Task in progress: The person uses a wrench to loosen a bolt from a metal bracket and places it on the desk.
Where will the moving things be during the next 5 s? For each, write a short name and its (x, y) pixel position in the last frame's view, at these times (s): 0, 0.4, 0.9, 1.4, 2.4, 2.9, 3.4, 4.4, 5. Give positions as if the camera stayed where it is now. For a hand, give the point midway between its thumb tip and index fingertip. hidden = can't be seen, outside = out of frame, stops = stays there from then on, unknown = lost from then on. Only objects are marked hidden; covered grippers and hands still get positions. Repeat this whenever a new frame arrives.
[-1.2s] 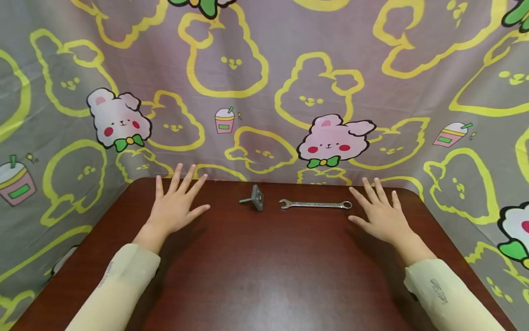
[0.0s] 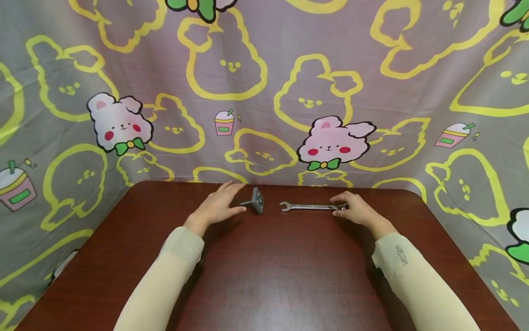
gray square metal bracket with bolt: (257, 200) (257, 200) (258, 200) (257, 200) (259, 207) (258, 209) (259, 217) (257, 203) (259, 200)
silver combination wrench: (315, 207) (315, 207) (315, 208) (314, 209) (314, 201) (313, 208) (308, 220) (303, 216) (299, 216)
left hand: (244, 196) (254, 194) (257, 196) (257, 197) (259, 207) (258, 210) (257, 220) (255, 206) (257, 202)
right hand: (332, 207) (332, 208) (332, 211) (333, 212) (332, 208) (332, 214) (327, 224) (325, 231) (317, 232)

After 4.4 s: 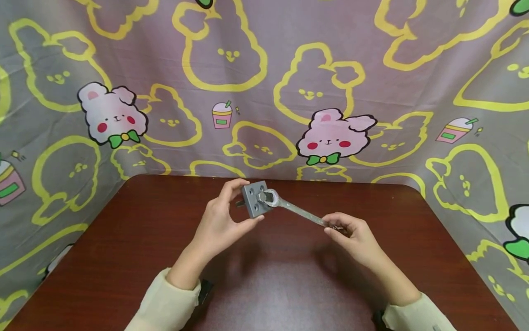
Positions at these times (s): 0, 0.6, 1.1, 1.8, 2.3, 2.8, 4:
gray square metal bracket with bolt: (256, 199) (258, 196) (268, 211) (272, 247) (270, 260) (270, 240) (258, 198)
silver combination wrench: (303, 212) (298, 212) (303, 217) (304, 221) (303, 222) (315, 204) (297, 213)
left hand: (254, 202) (256, 198) (265, 215) (271, 249) (271, 261) (268, 242) (253, 203)
right hand: (324, 227) (316, 228) (319, 223) (318, 209) (316, 203) (336, 193) (317, 228)

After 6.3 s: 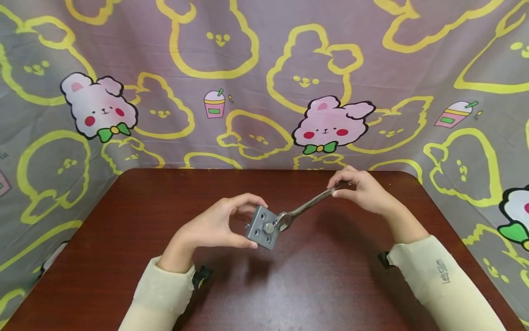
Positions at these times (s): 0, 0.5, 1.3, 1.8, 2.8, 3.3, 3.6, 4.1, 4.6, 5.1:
gray square metal bracket with bolt: (264, 227) (257, 195) (256, 183) (260, 188) (273, 232) (275, 242) (275, 242) (273, 230) (268, 212) (261, 197)
silver combination wrench: (311, 203) (317, 197) (298, 200) (298, 203) (303, 209) (302, 211) (305, 207) (315, 190) (312, 207) (306, 211)
left hand: (261, 228) (253, 199) (250, 187) (255, 191) (273, 234) (275, 244) (275, 243) (271, 231) (265, 214) (258, 200)
right hand: (331, 192) (332, 205) (315, 214) (314, 215) (314, 202) (314, 195) (315, 192) (333, 187) (332, 216) (323, 223)

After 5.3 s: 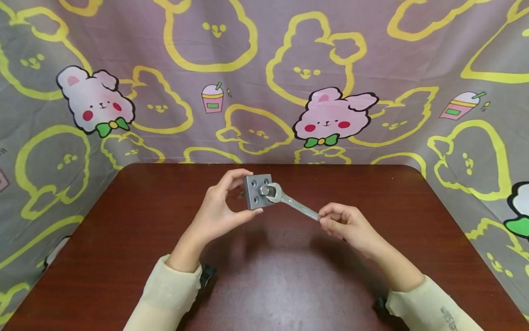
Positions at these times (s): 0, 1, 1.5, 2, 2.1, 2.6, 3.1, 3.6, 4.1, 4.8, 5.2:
gray square metal bracket with bolt: (259, 191) (261, 206) (264, 218) (268, 228) (268, 231) (266, 224) (260, 204) (253, 187) (251, 184) (257, 201) (260, 215)
silver combination wrench: (303, 209) (300, 205) (300, 202) (303, 204) (303, 205) (307, 195) (313, 202) (303, 208) (289, 207) (297, 209) (299, 208)
left hand: (255, 194) (257, 208) (261, 220) (266, 229) (267, 231) (263, 224) (255, 207) (248, 190) (247, 188) (251, 204) (256, 217)
right hand: (320, 223) (315, 209) (318, 199) (319, 195) (319, 196) (323, 188) (329, 207) (317, 222) (302, 223) (311, 216) (316, 208)

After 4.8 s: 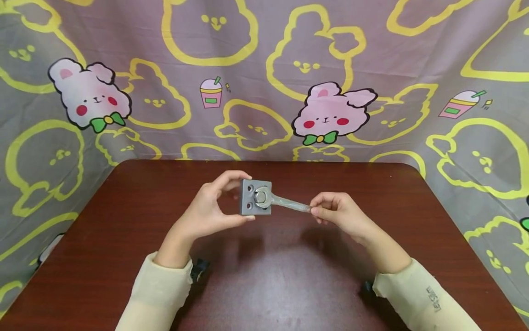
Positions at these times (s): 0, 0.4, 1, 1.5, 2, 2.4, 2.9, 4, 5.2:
gray square metal bracket with bolt: (256, 197) (259, 211) (260, 228) (260, 231) (257, 203) (249, 179) (246, 173) (253, 203) (255, 224)
silver combination wrench: (296, 205) (298, 204) (296, 205) (297, 204) (312, 188) (297, 192) (287, 191) (292, 203) (301, 209)
left hand: (251, 200) (256, 213) (257, 228) (258, 232) (253, 206) (247, 183) (243, 177) (248, 205) (254, 223)
right hand: (310, 212) (316, 204) (313, 197) (314, 194) (328, 192) (312, 202) (300, 202) (309, 204) (322, 203)

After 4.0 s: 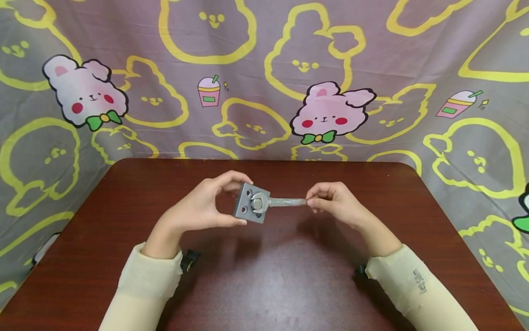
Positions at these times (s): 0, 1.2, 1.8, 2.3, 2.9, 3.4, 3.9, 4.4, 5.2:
gray square metal bracket with bolt: (252, 203) (254, 224) (253, 191) (251, 175) (250, 172) (255, 186) (261, 212) (259, 228) (256, 216)
silver combination wrench: (291, 202) (300, 208) (304, 198) (293, 196) (288, 195) (293, 198) (298, 204) (295, 210) (309, 197)
left hand: (247, 205) (253, 223) (248, 194) (247, 178) (247, 175) (250, 190) (256, 212) (258, 228) (253, 216)
right hand: (308, 204) (320, 203) (320, 206) (307, 209) (300, 209) (307, 204) (313, 202) (312, 200) (326, 196)

